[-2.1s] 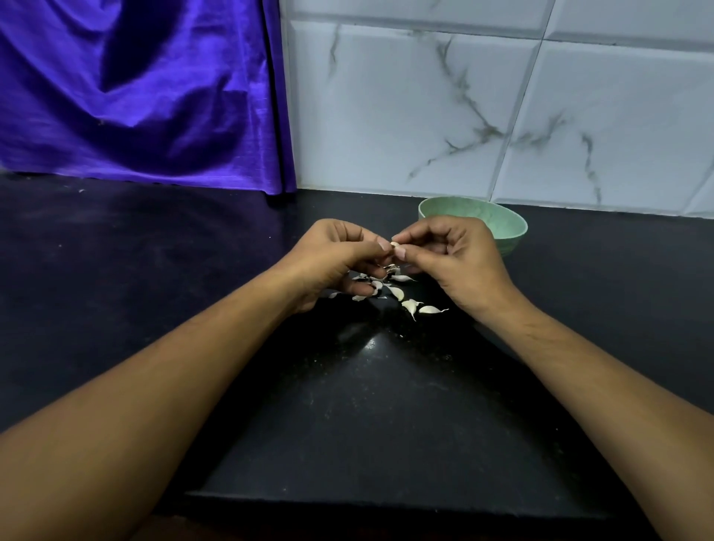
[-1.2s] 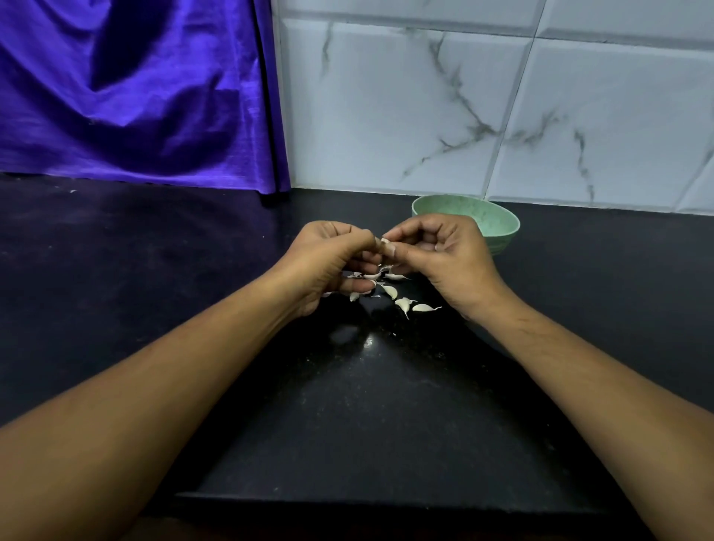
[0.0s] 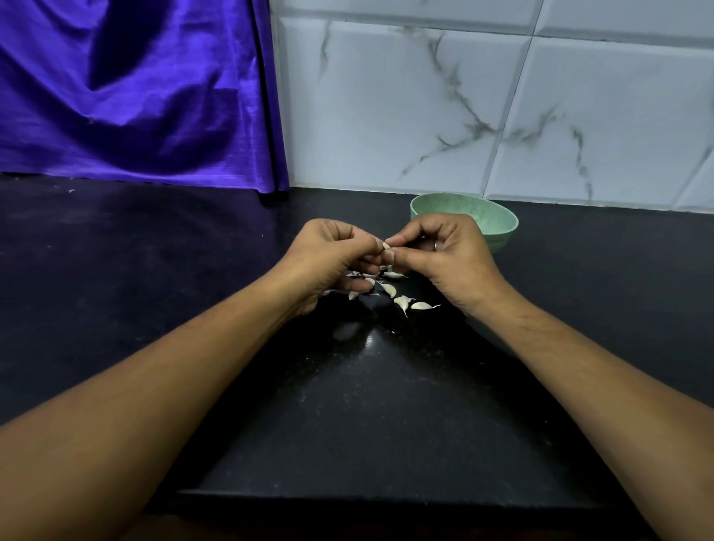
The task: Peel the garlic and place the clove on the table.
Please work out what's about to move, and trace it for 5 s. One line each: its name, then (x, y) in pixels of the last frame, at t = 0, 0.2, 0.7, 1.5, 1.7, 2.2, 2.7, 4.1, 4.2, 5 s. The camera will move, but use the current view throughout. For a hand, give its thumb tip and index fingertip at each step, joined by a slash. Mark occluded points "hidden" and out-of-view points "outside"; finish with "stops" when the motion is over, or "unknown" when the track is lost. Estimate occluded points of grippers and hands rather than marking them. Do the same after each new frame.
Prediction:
small garlic clove: (386, 245) (384, 232) (400, 226) (380, 239) (380, 239) (383, 241) (385, 240) (376, 226) (379, 230) (383, 243)
left hand: (382, 249)/(383, 256) (384, 243)/(380, 252) (357, 233)/(359, 241) (381, 244)/(374, 251) (380, 243)/(375, 245) (378, 239)/(372, 244) (381, 238)/(381, 242) (368, 224)/(374, 223) (371, 226)/(374, 226) (378, 239)/(378, 237)
right hand: (385, 257)/(391, 248) (384, 239)/(388, 233) (399, 230)/(395, 219) (387, 245)/(386, 241) (385, 253)/(384, 243) (385, 249)/(383, 247) (393, 248)/(389, 247) (391, 249)/(401, 252) (388, 246)/(406, 254) (388, 250)/(386, 252)

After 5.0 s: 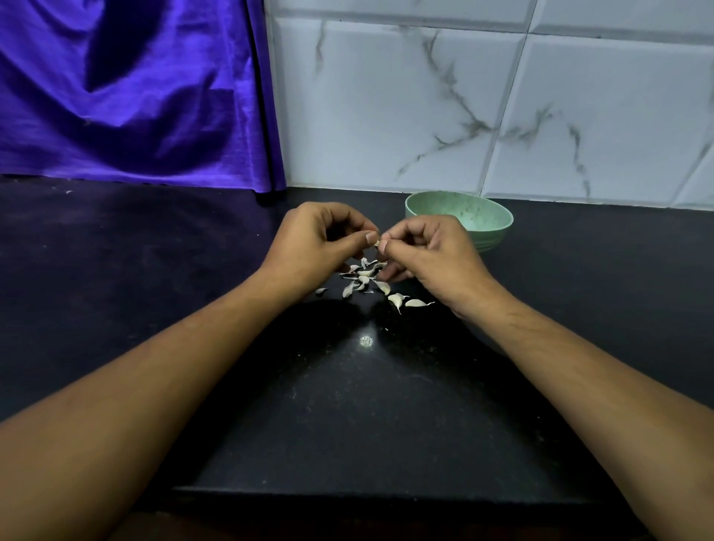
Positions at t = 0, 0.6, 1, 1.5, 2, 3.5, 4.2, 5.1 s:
right hand: (382, 247)/(380, 249) (382, 261)/(387, 269) (388, 245)/(388, 253) (389, 238)/(385, 242) (388, 221)/(386, 234) (382, 239)/(376, 238) (377, 251)/(379, 249) (390, 246)/(390, 251)

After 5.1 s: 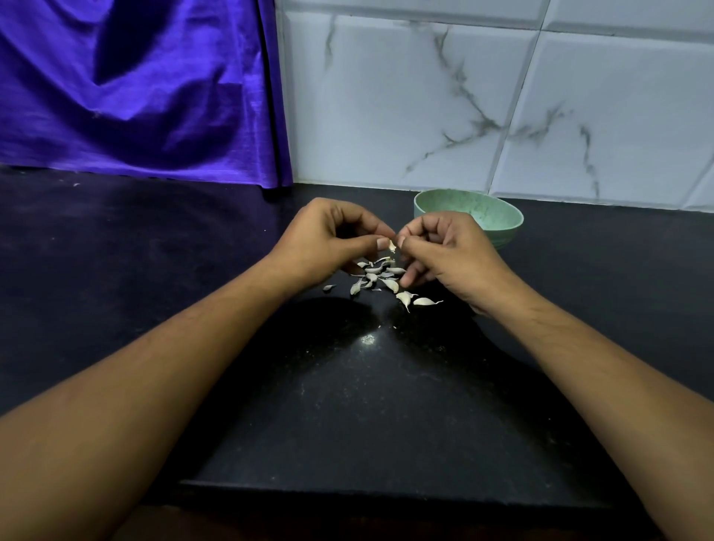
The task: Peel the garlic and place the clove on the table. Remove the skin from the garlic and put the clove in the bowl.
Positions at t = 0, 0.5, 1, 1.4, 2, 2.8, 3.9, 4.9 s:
small garlic clove: (392, 247) (387, 248) (389, 255) (386, 238) (384, 236) (386, 226) (416, 203) hidden
left hand: (384, 243)/(390, 237) (379, 247)/(383, 242) (381, 252)/(383, 248) (378, 238)/(377, 232) (377, 236)/(375, 231) (383, 234)/(385, 228) (375, 238)/(379, 233) (360, 227)/(373, 226)
right hand: (399, 243)/(399, 249) (389, 255)/(390, 256) (388, 255)/(393, 261) (407, 236)/(405, 244) (391, 243)/(395, 236) (393, 234)/(396, 228) (417, 207)/(425, 200) (455, 189)/(453, 192)

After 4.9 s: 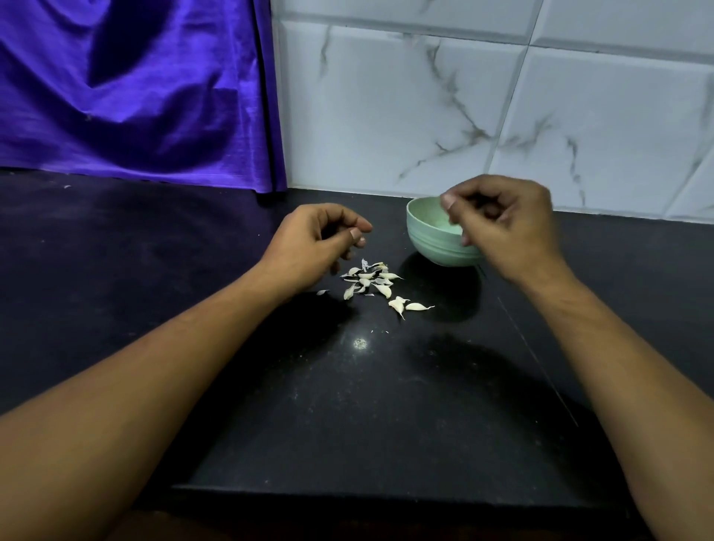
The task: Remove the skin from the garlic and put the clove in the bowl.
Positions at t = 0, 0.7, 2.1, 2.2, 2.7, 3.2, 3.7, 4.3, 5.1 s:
curved garlic clove with pointed tip: (416, 307) (412, 307) (388, 238) (386, 238) (385, 244) (380, 241) (387, 236) (386, 247) (382, 240)
left hand: (353, 233)/(366, 232) (374, 259)/(378, 256) (379, 234)/(378, 248) (379, 238)/(377, 249) (376, 245)/(378, 251) (380, 247)/(380, 254) (382, 233)/(385, 246) (384, 247)/(383, 252) (379, 233)/(372, 233)
right hand: (446, 197)/(444, 200) (415, 309)/(412, 303) (390, 245)/(390, 238) (388, 246)/(389, 240) (388, 249)/(385, 242) (385, 248)/(381, 240) (390, 245)/(386, 233) (385, 256)/(388, 249) (386, 252)/(379, 243)

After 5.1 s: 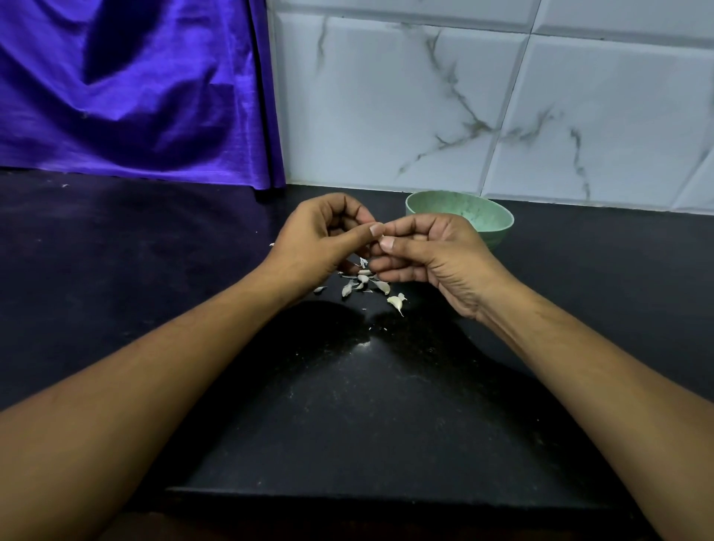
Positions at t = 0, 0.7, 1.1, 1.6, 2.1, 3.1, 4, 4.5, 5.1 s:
curved garlic clove with pointed tip: (380, 235) (381, 236) (383, 230) (382, 232) (392, 218) (383, 233) stops
left hand: (377, 229)/(370, 228) (377, 230)/(370, 226) (378, 224)/(370, 220) (377, 227)/(371, 228) (389, 236)/(380, 238) stops
right hand: (384, 248)/(377, 238) (384, 245)/(375, 238) (386, 238)/(375, 232) (387, 240)/(375, 234) (391, 228)/(387, 219) (388, 236)/(387, 232) (387, 238)/(386, 237) (385, 235)/(380, 233) (386, 235)/(377, 232)

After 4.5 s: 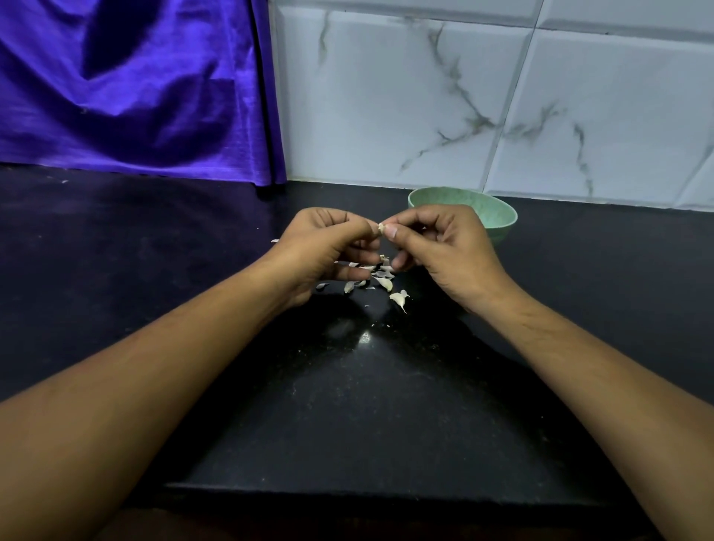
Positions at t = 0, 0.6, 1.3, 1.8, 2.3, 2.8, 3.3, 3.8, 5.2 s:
left hand: (378, 231)/(379, 236) (381, 228)/(382, 235) (380, 232)/(384, 236) (379, 235)/(377, 245) (371, 244)/(374, 250) (381, 235)/(380, 244) (367, 228)/(366, 244) (378, 220)/(374, 233) (377, 231)/(374, 240)
right hand: (389, 231)/(383, 230) (389, 231)/(381, 228) (390, 236)/(382, 226) (389, 242)/(380, 229) (388, 246)/(377, 233) (387, 230)/(382, 224) (396, 227)/(387, 218) (389, 233)/(384, 224) (386, 232)/(387, 224)

